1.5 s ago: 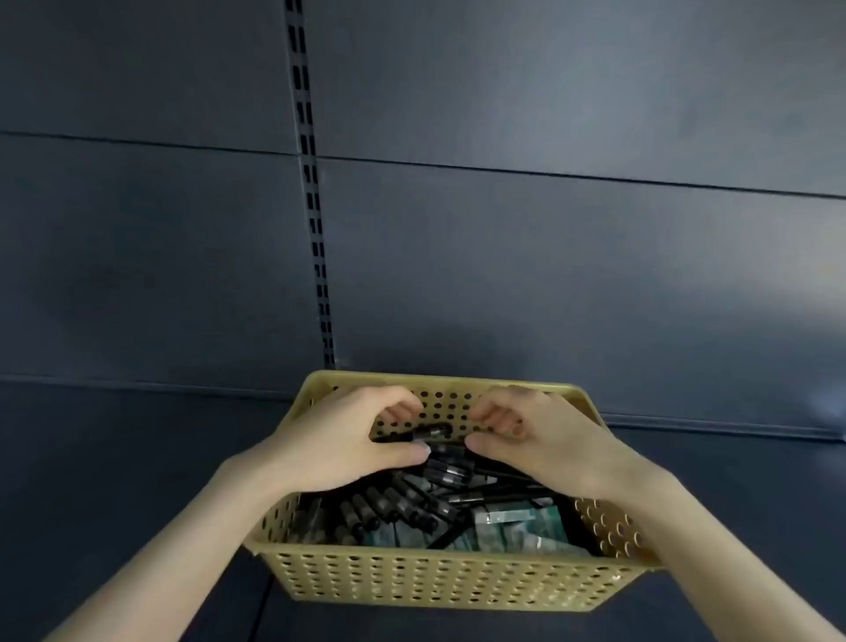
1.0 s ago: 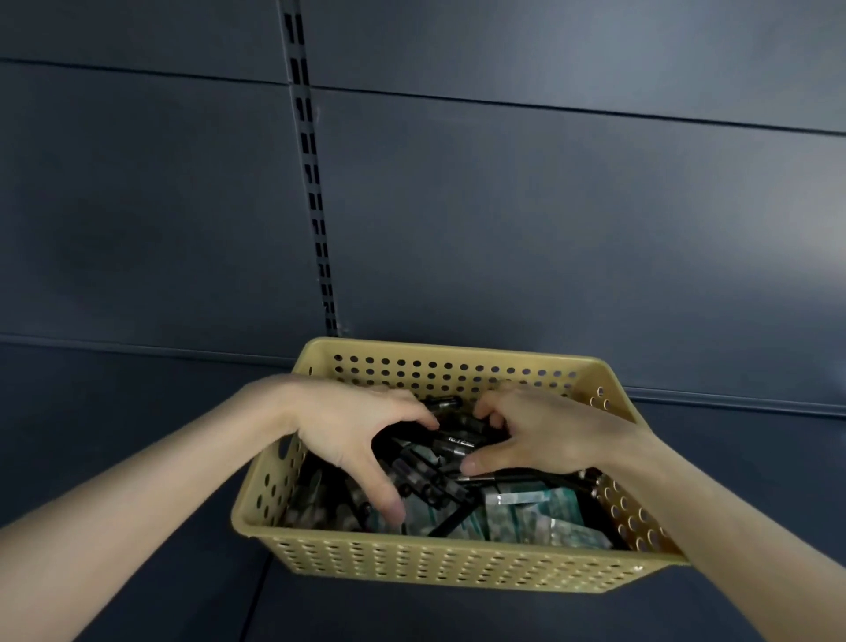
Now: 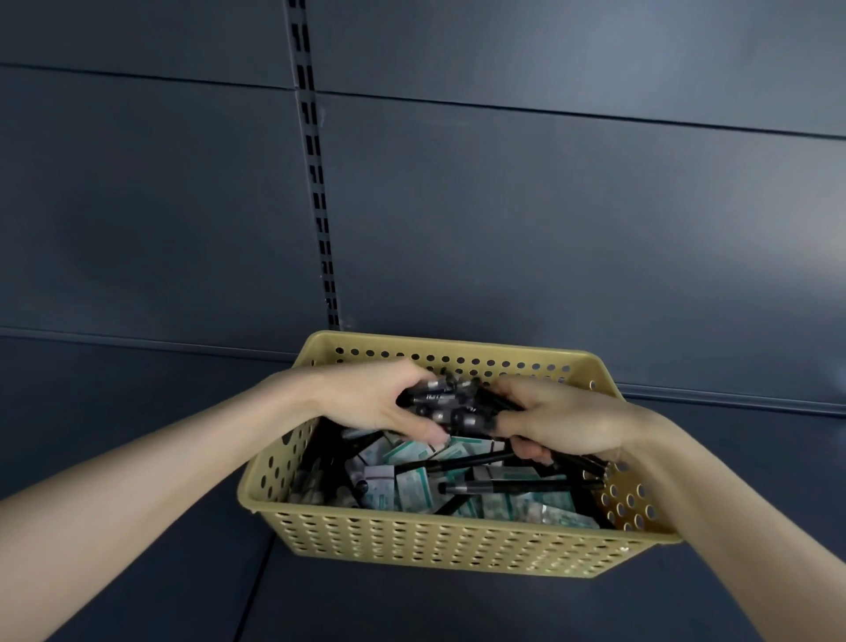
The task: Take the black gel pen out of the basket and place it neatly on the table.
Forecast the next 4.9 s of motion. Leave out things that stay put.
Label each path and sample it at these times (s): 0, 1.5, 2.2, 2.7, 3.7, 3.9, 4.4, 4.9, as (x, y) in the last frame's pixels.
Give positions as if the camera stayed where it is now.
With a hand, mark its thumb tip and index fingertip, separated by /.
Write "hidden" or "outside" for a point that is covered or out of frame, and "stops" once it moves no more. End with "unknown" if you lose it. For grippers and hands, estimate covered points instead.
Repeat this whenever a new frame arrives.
bunch of black gel pens: (460, 408) (442, 340) (452, 367) (432, 343) outside outside outside outside
left hand: (453, 434)/(440, 428) (468, 291)/(493, 326) (450, 264)/(469, 255) (462, 284)/(463, 303) outside outside outside outside
right hand: (481, 425)/(478, 421) (408, 378)/(397, 385) (407, 397)/(425, 398) (396, 403)/(392, 380) outside outside outside outside

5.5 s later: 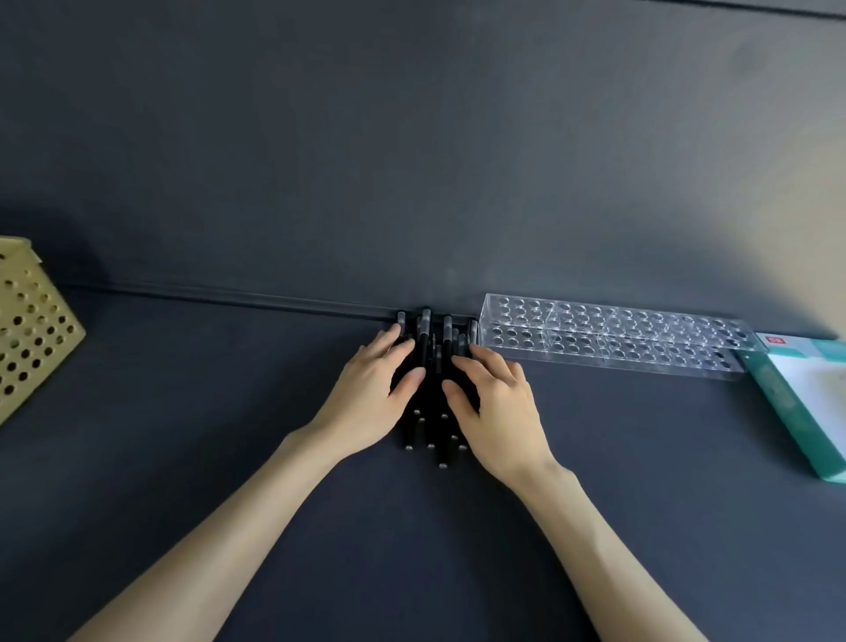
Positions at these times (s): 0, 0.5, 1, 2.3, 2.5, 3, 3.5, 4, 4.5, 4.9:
bunch of black gel pens: (434, 388) (424, 354) stops
left hand: (421, 364)/(411, 328) (311, 347)/(316, 324) outside outside outside outside outside outside outside outside
right hand: (447, 378)/(453, 350) (393, 346)/(393, 317) outside outside outside outside outside outside outside outside

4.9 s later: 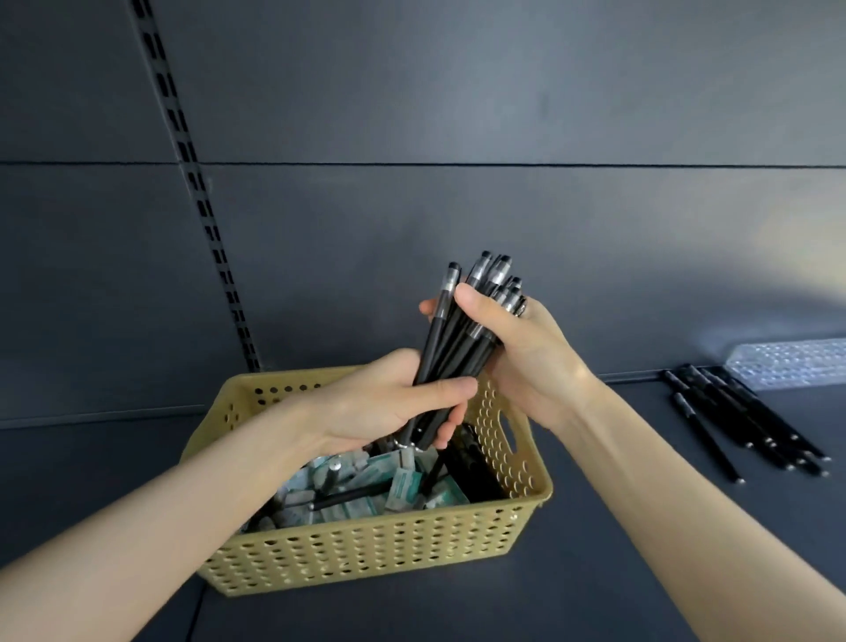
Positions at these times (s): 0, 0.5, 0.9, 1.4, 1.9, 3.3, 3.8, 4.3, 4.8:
bunch of black gel pens: (460, 349) outside outside (770, 417) (744, 421) (728, 417) (728, 417) hidden hidden
left hand: (475, 385)/(459, 415) outside outside (795, 400)/(769, 425) (755, 406)/(711, 391) (692, 465)/(660, 451) (432, 451)/(411, 424) (368, 432)/(357, 407) (356, 437)/(331, 438)
right hand: (458, 291)/(437, 300) outside outside (758, 372)/(765, 384) (753, 385)/(740, 366) (728, 430)/(698, 414) (497, 425)/(478, 409) (385, 422)/(383, 417) (370, 432)/(382, 433)

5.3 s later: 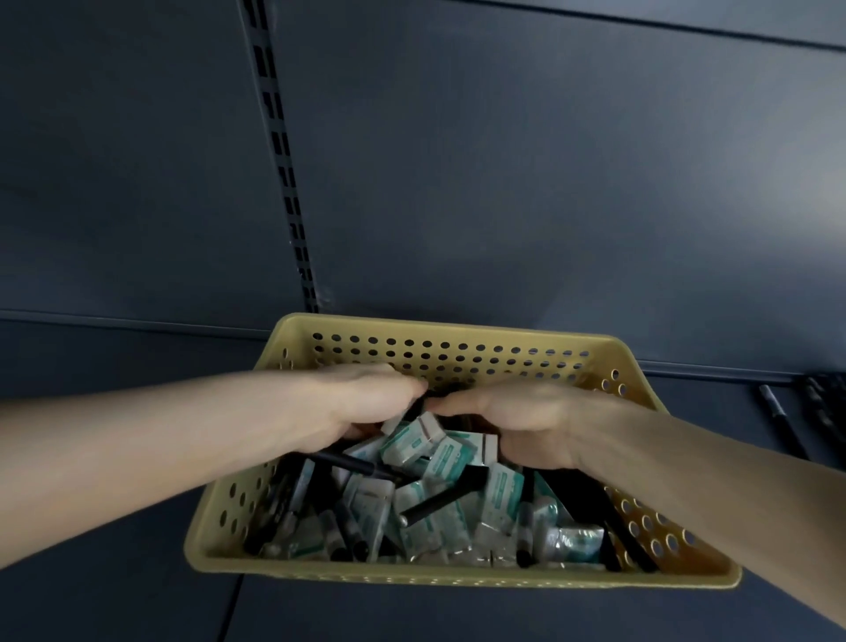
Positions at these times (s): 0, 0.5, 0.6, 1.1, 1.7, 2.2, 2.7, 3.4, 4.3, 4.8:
bunch of black gel pens: (443, 404) (446, 406) (447, 405) (443, 417) (457, 388) (478, 346) (710, 397) outside outside (836, 449)
left hand: (422, 379)/(420, 414) (421, 389)/(419, 401) (414, 391)/(422, 398) (422, 386)/(422, 369) (427, 346)/(420, 311) (506, 409)/(502, 409) (820, 506)/(767, 485) outside outside outside
right hand: (422, 409)/(420, 422) (419, 431)/(412, 436) (417, 433)/(411, 431) (415, 415)/(396, 390) (413, 377)/(402, 330) (476, 273)/(457, 275) (827, 328)/(722, 348) outside outside outside

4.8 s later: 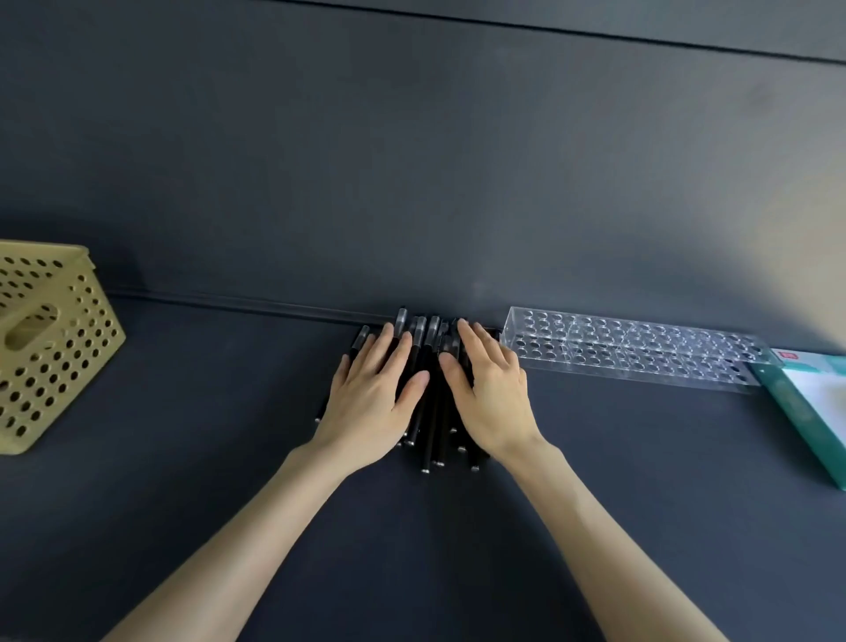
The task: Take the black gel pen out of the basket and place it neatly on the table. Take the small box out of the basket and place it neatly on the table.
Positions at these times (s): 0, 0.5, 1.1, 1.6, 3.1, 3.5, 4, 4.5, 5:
bunch of black gel pens: (431, 388) (423, 386) (441, 373) stops
left hand: (421, 369)/(406, 324) (413, 376)/(402, 330) (368, 353)/(368, 335) outside outside outside outside outside outside
right hand: (445, 352)/(463, 314) (434, 362)/(444, 324) (425, 342)/(428, 326) (5, 408)/(34, 380) outside outside outside outside outside

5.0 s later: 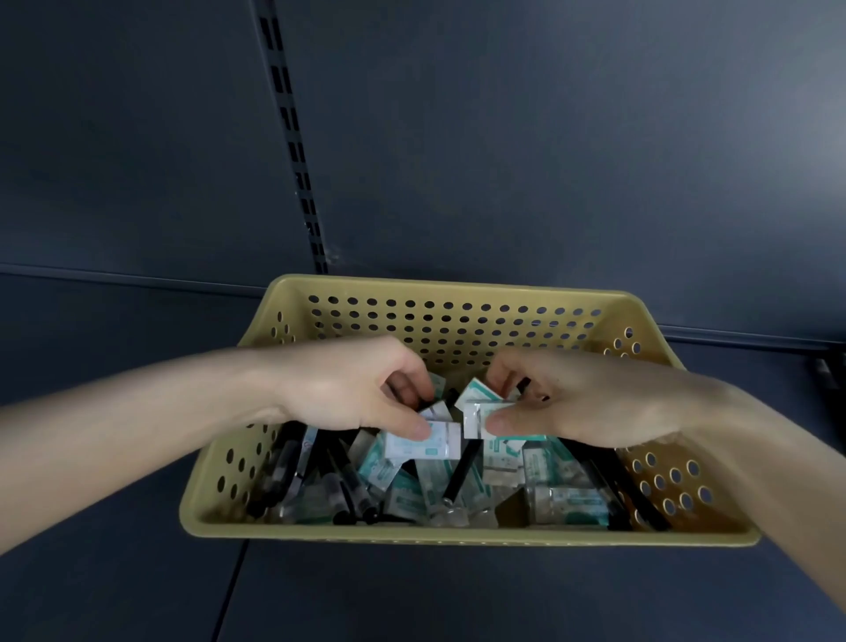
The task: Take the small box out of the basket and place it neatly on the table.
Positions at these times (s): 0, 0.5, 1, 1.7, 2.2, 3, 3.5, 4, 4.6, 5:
stack of small white and teal boxes: (423, 438) (421, 442) (425, 439) (426, 442) (415, 445) (509, 301) outside outside outside outside
stack of small white and teal boxes: (497, 417) (500, 419) (500, 428) (499, 438) (490, 446) (572, 311) outside outside outside outside
left hand: (439, 429)/(447, 404) (436, 445)/(435, 418) (442, 439)/(438, 414) (445, 442)/(443, 417) (436, 443)/(435, 419) (504, 293)/(521, 274) outside outside outside outside
right hand: (472, 421)/(474, 401) (478, 425)/(471, 409) (484, 436)/(478, 415) (476, 449)/(482, 427) (455, 444)/(458, 422) (581, 275)/(535, 262) outside outside outside outside

